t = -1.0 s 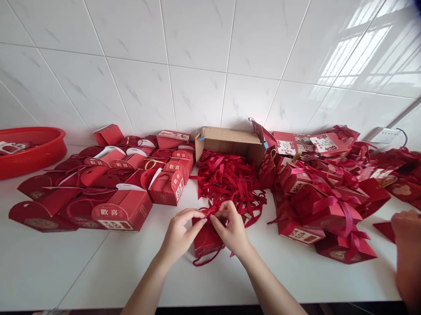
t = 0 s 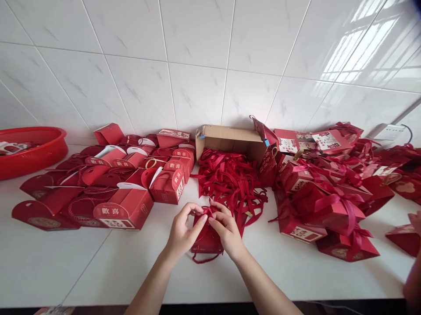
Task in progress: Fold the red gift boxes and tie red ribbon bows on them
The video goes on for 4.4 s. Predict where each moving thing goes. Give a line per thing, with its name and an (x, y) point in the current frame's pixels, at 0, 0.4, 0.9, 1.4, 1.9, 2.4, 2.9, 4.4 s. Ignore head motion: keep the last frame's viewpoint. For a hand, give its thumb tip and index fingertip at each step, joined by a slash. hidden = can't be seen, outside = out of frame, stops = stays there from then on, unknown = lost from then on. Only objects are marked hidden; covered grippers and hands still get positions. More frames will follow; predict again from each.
red satin ribbon: (208, 213) (207, 223) (209, 231) (208, 231) (206, 234) (207, 235) (206, 235) (211, 231)
left hand: (204, 216)/(203, 215) (202, 222)/(204, 223) (199, 221)/(203, 221) (197, 221)/(202, 225) (190, 219)/(195, 225) (193, 225)/(197, 226) (201, 221)/(194, 229) (210, 222)/(206, 229)
right hand: (209, 217)/(209, 227) (209, 224)/(204, 226) (215, 233)/(210, 224) (212, 219)/(203, 223) (218, 224)/(203, 227) (217, 225)/(201, 230) (220, 226)/(205, 225) (214, 213)/(214, 215)

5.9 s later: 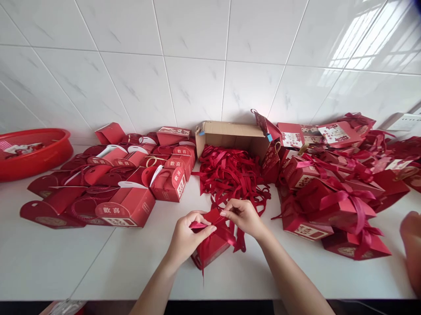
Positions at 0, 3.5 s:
red gift box with round gold emblem: (212, 242) (312, 146)

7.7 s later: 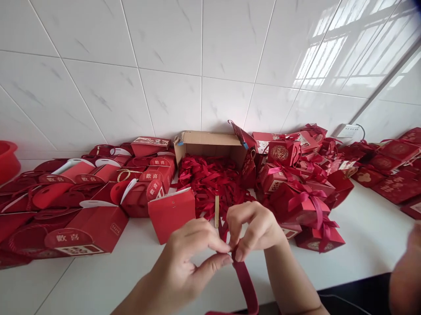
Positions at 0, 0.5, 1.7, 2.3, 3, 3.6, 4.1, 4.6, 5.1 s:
plain red gift box with flap: (172, 214) (172, 214) (193, 227) (202, 243) (203, 247) (201, 252) (204, 251) (206, 252) (206, 254)
dark red handle strap: (245, 282) (202, 307) outside (188, 273) (188, 260) (191, 267) (181, 286) (184, 281) (189, 285)
left hand: (226, 256)/(229, 258) (208, 292)/(207, 304) (186, 221)/(176, 198) (193, 238)/(187, 217) (196, 235)/(196, 240) (193, 254)/(195, 244) (181, 268)/(188, 260) (173, 266)/(179, 260) (193, 276)/(200, 269)
right hand: (231, 268)/(238, 275) (243, 298)/(236, 292) (218, 306)/(217, 308) (208, 252)/(204, 256) (207, 245)/(204, 246) (206, 252)/(215, 242) (205, 270)/(214, 269) (208, 273)/(218, 271) (205, 278)/(214, 276)

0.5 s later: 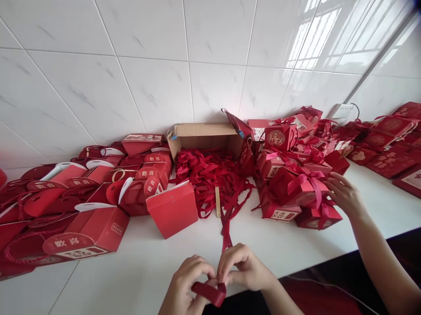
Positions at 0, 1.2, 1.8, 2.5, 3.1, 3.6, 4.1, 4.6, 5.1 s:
plain red gift box with flap: (173, 209) (194, 218) (205, 233) (206, 237) (205, 241) (207, 240) (209, 241) stops
dark red handle strap: (210, 292) (222, 306) (193, 262) (193, 251) (196, 257) (187, 275) (190, 270) (196, 273) (195, 276)
left hand: (216, 277)/(215, 288) (187, 214)/(174, 193) (195, 229)/(186, 210) (199, 226)/(198, 230) (197, 244)/(198, 235) (186, 259)/(192, 250) (178, 258)/(183, 252) (198, 264)/(205, 257) (197, 269)/(205, 263)
right hand: (249, 280)/(242, 274) (226, 289)/(225, 291) (211, 241)/(208, 245) (210, 234)/(207, 235) (209, 241)/(218, 230) (210, 258)/(219, 256) (213, 260)/(223, 257) (210, 265)/(220, 263) (209, 268)/(219, 265)

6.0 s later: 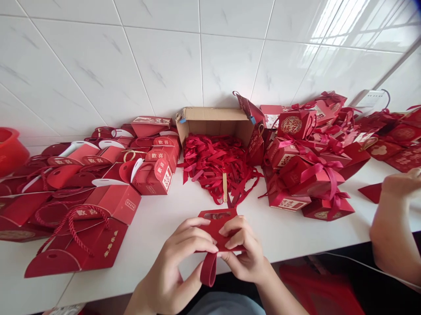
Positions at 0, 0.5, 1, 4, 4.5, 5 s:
dark red gift bag with gold lettering: (249, 108) (249, 108) (249, 108) hidden hidden (367, 198)
left hand: (205, 261)/(218, 257) (207, 246)/(214, 238) (208, 247)/(215, 245) unknown

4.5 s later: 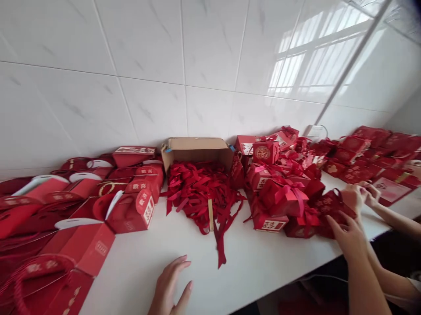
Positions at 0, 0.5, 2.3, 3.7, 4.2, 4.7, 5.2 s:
red gift box with illustrated panel: (135, 156) (135, 156) hidden (184, 236) (183, 238) (206, 246) (205, 255)
gold handle strap: (210, 214) (210, 214) (214, 214) (233, 301) (228, 295) (220, 248) (206, 243)
left hand: (186, 281)/(188, 266) (162, 292)/(168, 280) unknown

